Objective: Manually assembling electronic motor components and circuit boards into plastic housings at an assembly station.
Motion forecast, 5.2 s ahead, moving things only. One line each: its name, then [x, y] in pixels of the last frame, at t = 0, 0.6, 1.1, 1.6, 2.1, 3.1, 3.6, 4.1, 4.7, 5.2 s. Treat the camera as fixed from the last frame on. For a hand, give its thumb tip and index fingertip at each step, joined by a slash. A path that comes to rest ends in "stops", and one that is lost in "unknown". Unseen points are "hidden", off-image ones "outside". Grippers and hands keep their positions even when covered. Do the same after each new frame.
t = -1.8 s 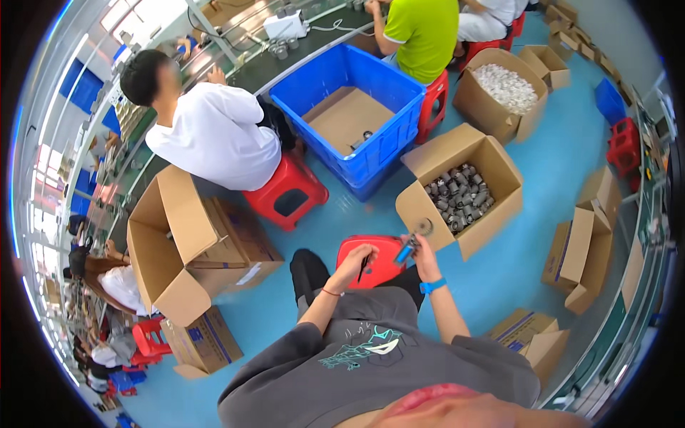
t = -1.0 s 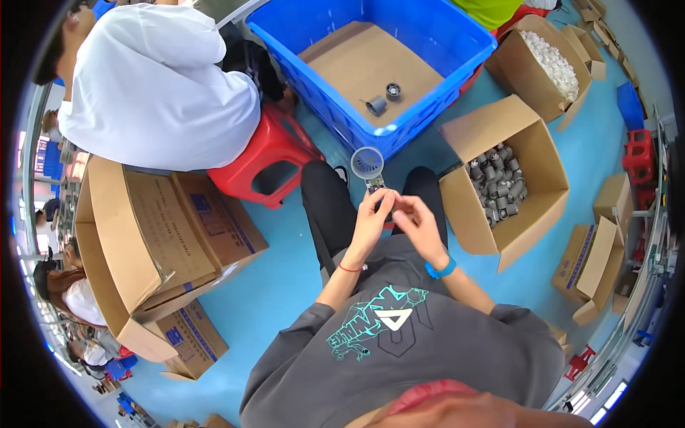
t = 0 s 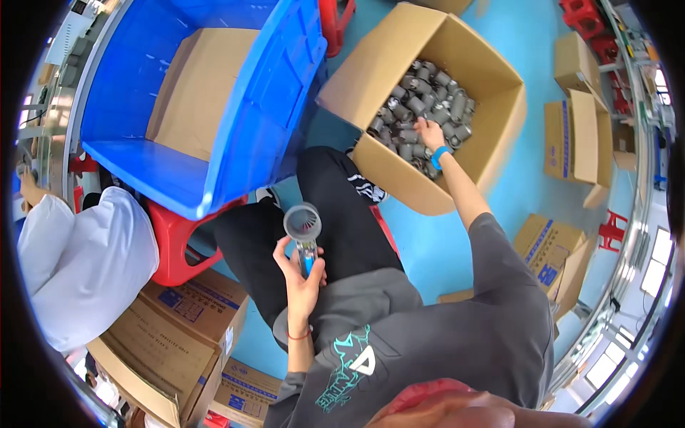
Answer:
gray handheld fan housing with blue battery: [306, 246] [287, 222] [277, 230] [285, 212] [211, 244] [191, 276] [207, 271] [205, 277] [212, 288] [235, 323]
black tweezers: hidden hidden hidden hidden hidden [226, 301] [161, 270] [159, 300] [172, 268] [176, 265]
gray cylindrical fan motor with red wire: hidden hidden hidden hidden [453, 106] [209, 290] [155, 259] [150, 277] [167, 262] [174, 280]
left hand: [318, 262]/[291, 243] [297, 230]/[293, 221] [291, 240]/[285, 231] [298, 223]/[295, 211] [226, 265]/[220, 236] [221, 314]/[196, 252] [231, 297]/[212, 256] [222, 299]/[210, 265] [217, 309]/[193, 259] [168, 294]/[179, 245]
right hand: [413, 119]/[414, 128] [423, 119]/[427, 120] [414, 132]/[415, 118] [412, 130]/[419, 122] [461, 110]/[460, 117] [231, 318]/[179, 249] [178, 257]/[115, 249] [174, 274]/[112, 274] [184, 270]/[139, 248] [176, 302]/[143, 263]

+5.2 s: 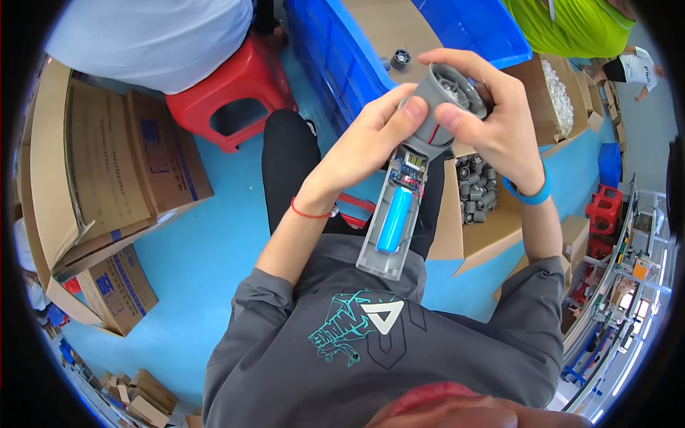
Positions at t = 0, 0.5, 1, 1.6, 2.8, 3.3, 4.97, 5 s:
gray handheld fan housing with blue battery: [405, 184] [415, 169] [427, 184] [428, 183] [410, 192] [413, 194] [414, 218] [411, 215]
black tweezers: [493, 106] [511, 112] [478, 171] hidden [444, 182] [452, 178] hidden hidden
gray cylindrical fan motor with red wire: [443, 102] [430, 94] [439, 100] [435, 105] [422, 117] [427, 125] [403, 162] [400, 159]
left hand: [423, 100]/[439, 91] [414, 91]/[431, 87] [425, 111]/[426, 82] [431, 122]/[423, 89] [414, 143]/[408, 93] [425, 153]/[417, 97] [422, 193]/[419, 128] [419, 190]/[415, 125]
right hand: [435, 112]/[429, 60] [478, 120]/[479, 89] [461, 181]/[457, 177] [443, 164]/[443, 167] [438, 188]/[432, 173] [432, 177]/[429, 183] [439, 188]/[438, 178] [439, 187]/[438, 177]

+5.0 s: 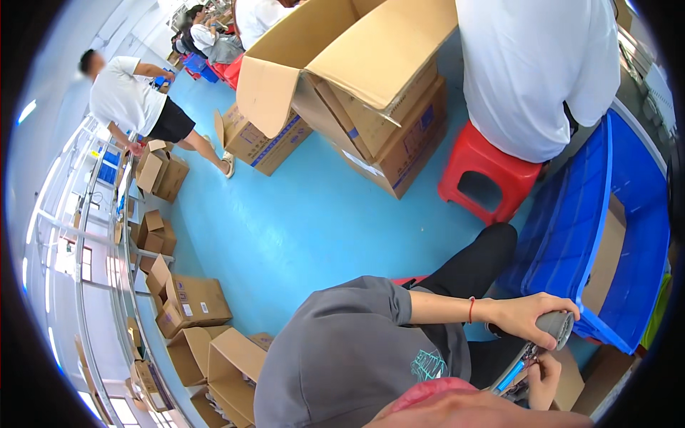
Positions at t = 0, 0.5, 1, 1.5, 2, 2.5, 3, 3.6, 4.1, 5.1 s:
gray handheld fan housing with blue battery: [524, 358] [520, 363] [535, 346] [529, 352] [527, 354] [524, 353] [523, 357] [520, 362] [506, 359] [510, 351]
black tweezers: hidden hidden [547, 356] [530, 362] [527, 359] [523, 365] [523, 368] [523, 374] [513, 367] hidden
gray cylindrical fan motor with red wire: [554, 327] [556, 326] [567, 314] [561, 324] [559, 331] [558, 328] [556, 334] [555, 340] [539, 340] [543, 343]
left hand: [546, 349]/[574, 320] [548, 348]/[576, 311] [557, 335]/[583, 295] [551, 338]/[576, 304] [549, 339]/[574, 316] [554, 336]/[572, 315] [549, 345]/[572, 319] [551, 347]/[566, 327] [539, 342]/[549, 333] [549, 340]/[555, 333]
right hand: [532, 365]/[536, 361] [537, 350]/[541, 345] [532, 347]/[535, 342] [534, 358]/[528, 358] [532, 355]/[524, 355] [530, 363]/[515, 369] [525, 369]/[524, 370] [526, 369]/[515, 372] [522, 366]/[503, 372] [524, 367]/[562, 342]

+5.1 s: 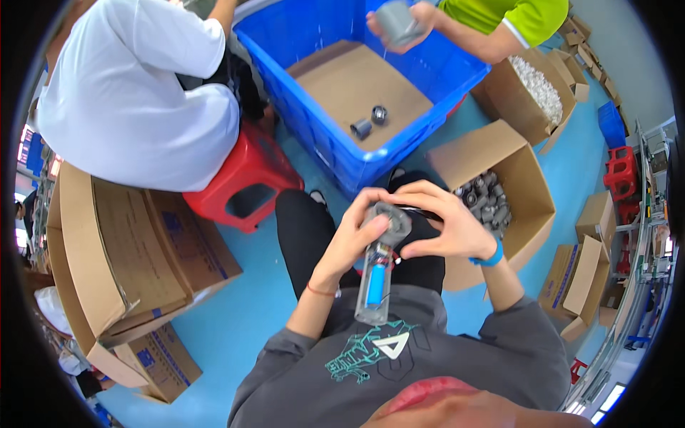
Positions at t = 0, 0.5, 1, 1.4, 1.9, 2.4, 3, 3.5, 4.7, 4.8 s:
gray handheld fan housing with blue battery: [379, 267] [304, 293] [374, 276] [377, 263] [359, 207] [367, 205] [285, 254] [314, 276] [315, 282] [327, 278]
black tweezers: hidden hidden hidden hidden hidden [451, 199] [399, 142] [401, 147] [459, 211] [461, 209]
gray cylindrical fan motor with red wire: [390, 224] [467, 184] [430, 216] [441, 210] [431, 229] [429, 194] [382, 144] [379, 146] [371, 141] [371, 141]
gray cylindrical fan motor with red wire: [397, 22] [397, 22] [397, 22] [397, 22] [397, 22] [378, 136] [291, 172] [317, 195] [424, 221] [425, 221]
left hand: [386, 220]/[391, 196] [332, 254]/[359, 238] [392, 248]/[400, 237] [395, 231]/[401, 215] [377, 181]/[384, 143] [377, 165]/[376, 146] [270, 208]/[284, 175] [302, 234]/[312, 199] [329, 231]/[367, 205] [343, 229]/[381, 206]
right hand: [409, 253]/[399, 199] [467, 211]/[464, 173] [424, 227]/[433, 204] [434, 224]/[442, 198] [424, 242]/[431, 214] [428, 214]/[436, 175] [381, 164]/[379, 125] [378, 167]/[377, 122] [435, 249]/[425, 186] [440, 245]/[419, 191]

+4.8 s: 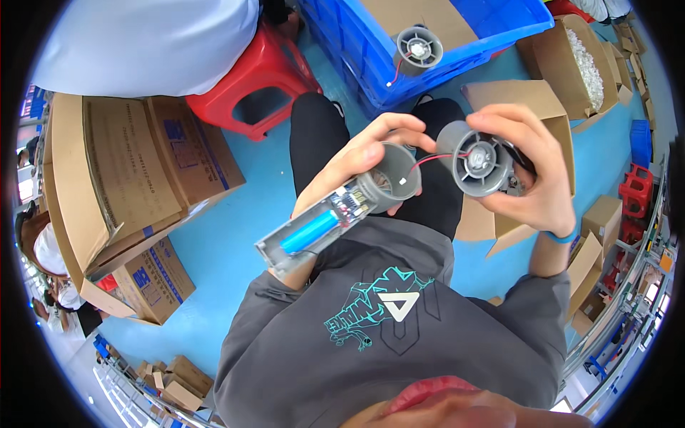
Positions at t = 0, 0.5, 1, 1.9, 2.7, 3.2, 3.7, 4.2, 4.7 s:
gray handheld fan housing with blue battery: [340, 207] [370, 224] [367, 232] [393, 224] [392, 222] [384, 220] [398, 231] [415, 217] [420, 215]
black tweezers: [519, 157] [490, 160] [486, 168] [489, 151] [489, 156] [482, 164] [478, 150] [441, 185] [451, 185]
gray cylindrical fan motor with red wire: [474, 159] [455, 170] [444, 183] [455, 166] [458, 164] [452, 178] [449, 168] [410, 135] [411, 136]
left hand: [374, 146]/[418, 129] [414, 161]/[443, 140] [404, 170]/[453, 149] [415, 147]/[448, 160] [423, 139]/[458, 153] [413, 140]/[454, 179] [414, 144]/[454, 162] [396, 145]/[407, 102] [406, 150]/[409, 103]
right hand: [482, 193]/[477, 120] [469, 194]/[436, 139] [453, 220]/[424, 145] [461, 209]/[436, 123] [463, 214]/[443, 122] [461, 226]/[434, 140] [464, 212]/[441, 119] [449, 200]/[443, 182] [448, 189]/[441, 179]

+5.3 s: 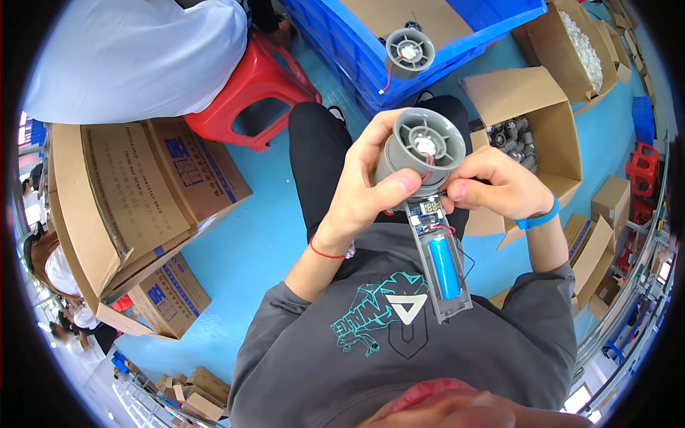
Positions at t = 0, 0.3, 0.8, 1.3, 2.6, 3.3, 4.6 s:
gray handheld fan housing with blue battery: [432, 230] [424, 239] [439, 242] [410, 241] [394, 250] stops
black tweezers: [452, 189] [446, 207] [453, 219] [449, 213] [449, 224] [452, 219] [447, 231]
gray cylindrical fan motor with red wire: [424, 148] [426, 154] [433, 161] [414, 152] [429, 174] [432, 178] [434, 178]
left hand: [418, 178]/[420, 116] [417, 186]/[430, 125] [438, 202]/[439, 135] [398, 179]/[421, 128] [410, 185]/[440, 160] [417, 181]/[445, 162] [416, 181]/[446, 162]
right hand: [448, 193]/[448, 208] [455, 199]/[444, 218] [464, 214]/[449, 231] [448, 213]/[441, 215] [455, 225]/[441, 231] [452, 222]/[441, 231] [445, 240]/[434, 245]

